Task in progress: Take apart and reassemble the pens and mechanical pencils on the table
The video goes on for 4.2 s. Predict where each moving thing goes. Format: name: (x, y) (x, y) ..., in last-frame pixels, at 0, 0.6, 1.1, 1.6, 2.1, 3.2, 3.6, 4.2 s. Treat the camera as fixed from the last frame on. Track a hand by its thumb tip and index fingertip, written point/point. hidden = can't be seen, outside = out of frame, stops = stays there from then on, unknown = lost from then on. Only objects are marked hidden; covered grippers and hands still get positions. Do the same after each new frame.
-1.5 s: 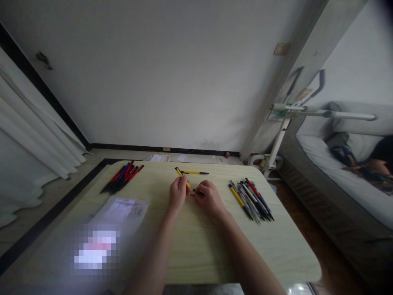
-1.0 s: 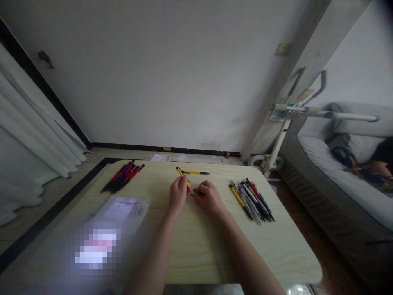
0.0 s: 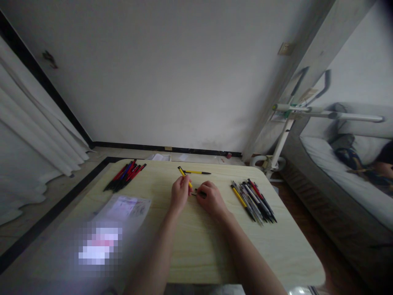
yellow pen barrel: (185, 178) (185, 178) (185, 178) (185, 177) (186, 176) (189, 187) (188, 184) (186, 186)
left hand: (188, 177)/(191, 183) (188, 177)/(190, 183) (188, 177)/(191, 184) (187, 177)/(189, 185) (190, 180)/(189, 187) (189, 188)/(188, 187) (186, 180)/(184, 182) (103, 180)/(108, 177)

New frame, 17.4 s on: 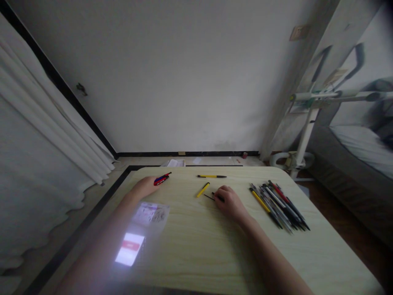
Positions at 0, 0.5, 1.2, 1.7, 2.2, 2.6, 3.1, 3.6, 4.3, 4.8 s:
yellow pen barrel: (203, 190) (203, 190) (203, 190) (203, 190) (203, 190) (203, 190) (203, 190) (204, 189) (203, 180) (198, 176)
bunch of red and blue pens: (160, 180) (158, 179) (157, 178) (156, 179) (157, 177) (156, 178) (150, 184) stops
left hand: (163, 184)/(161, 182) (161, 184)/(158, 182) (160, 182)/(155, 180) (159, 182)/(153, 178) (159, 179)/(155, 175) (159, 179)/(154, 175) (200, 189)/(198, 187) (203, 194)/(197, 195) (201, 187)/(200, 189) (198, 179)/(200, 178)

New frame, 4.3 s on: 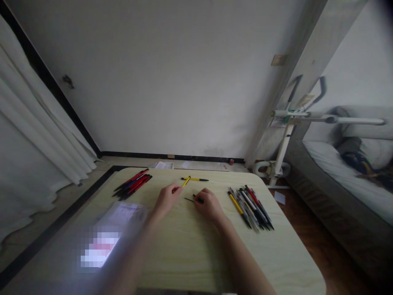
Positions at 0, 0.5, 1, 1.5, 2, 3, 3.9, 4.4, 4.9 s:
left hand: (183, 189)/(182, 192) (180, 182)/(183, 181) (182, 185)/(185, 185) (186, 187)/(189, 188) (187, 187)/(190, 189) (189, 188)/(190, 190) (185, 184)/(186, 184) (189, 187)/(191, 188) (187, 186)/(188, 187)

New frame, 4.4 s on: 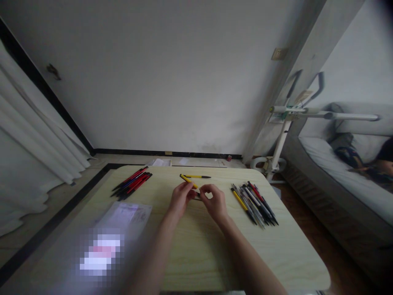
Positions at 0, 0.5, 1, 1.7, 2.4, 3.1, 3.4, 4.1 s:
yellow pen barrel: (188, 181) (188, 181) (190, 183) (193, 186) (173, 178) stops
left hand: (193, 185)/(194, 185) (191, 184)/(192, 185) (193, 186)/(195, 186) (194, 187)/(195, 189) (175, 179)/(176, 180) (177, 178)/(178, 181) stops
right hand: (203, 192)/(201, 192) (203, 192)/(201, 192) (202, 192)/(200, 192) (199, 192)/(200, 191) (202, 193)/(200, 192) (197, 199)/(196, 199) stops

